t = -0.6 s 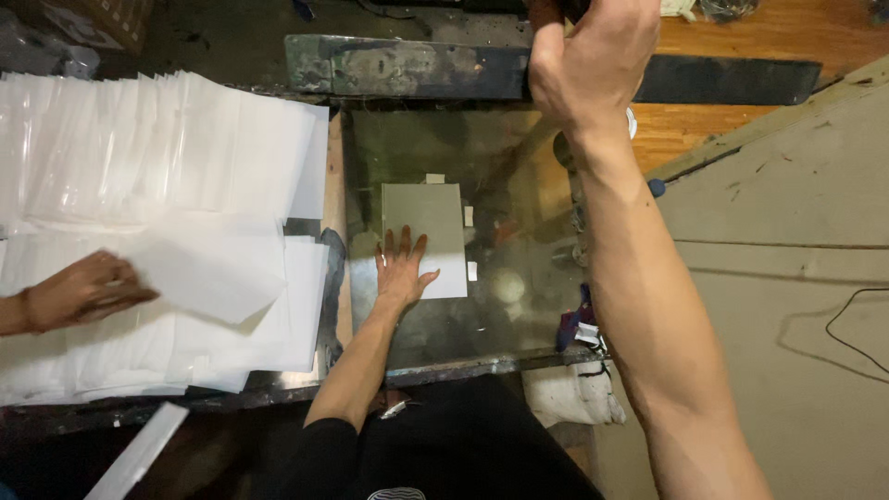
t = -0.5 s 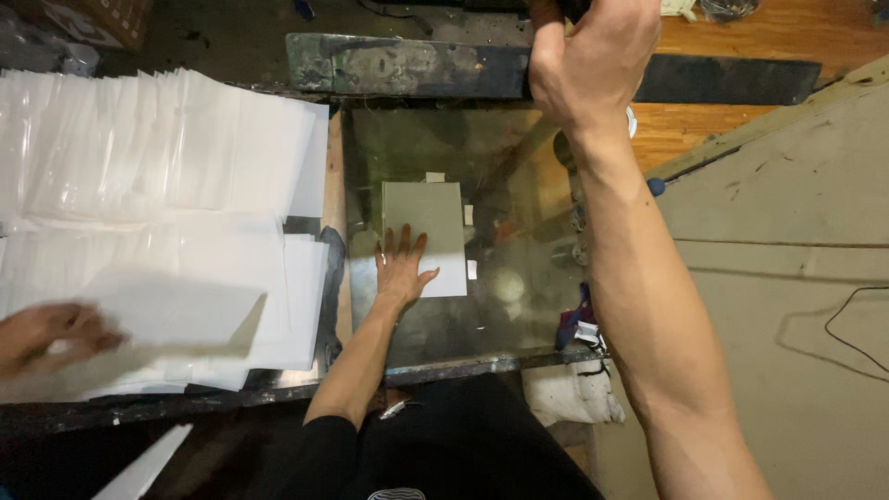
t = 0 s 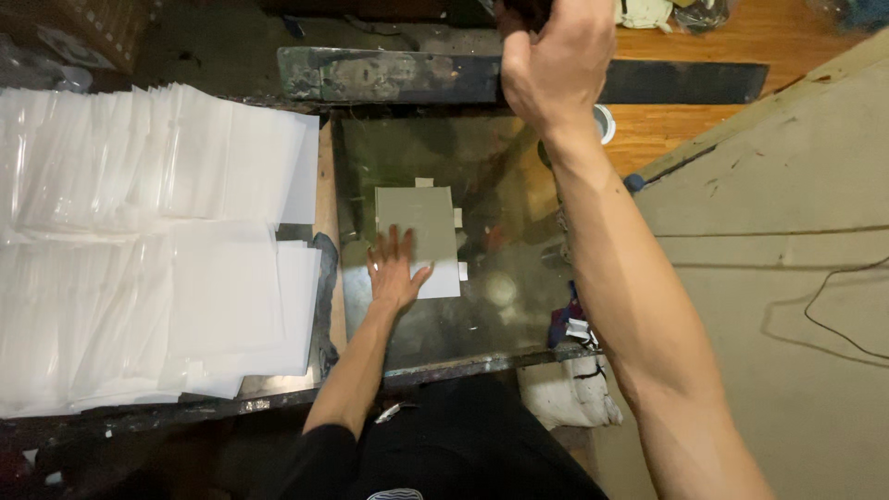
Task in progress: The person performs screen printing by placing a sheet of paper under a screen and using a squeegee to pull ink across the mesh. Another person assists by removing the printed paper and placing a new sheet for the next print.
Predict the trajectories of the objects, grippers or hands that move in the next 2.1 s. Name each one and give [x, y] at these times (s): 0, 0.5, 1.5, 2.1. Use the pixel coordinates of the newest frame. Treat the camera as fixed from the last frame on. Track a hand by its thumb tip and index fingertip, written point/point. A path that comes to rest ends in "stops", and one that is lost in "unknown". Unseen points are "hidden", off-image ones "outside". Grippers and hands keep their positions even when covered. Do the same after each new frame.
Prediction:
screen printing frame: [511, 76] [456, 217] [444, 210] [469, 188]
ink-stained squeegee: [529, 12] [450, 252] [412, 200] [477, 230]
left hand: [429, 268]/[406, 231] [392, 341]/[353, 325] [360, 349]/[360, 353] [319, 300]/[323, 288]
right hand: [526, 31]/[553, 25] [459, 268]/[455, 240] [426, 212]/[419, 199] [497, 253]/[495, 215]

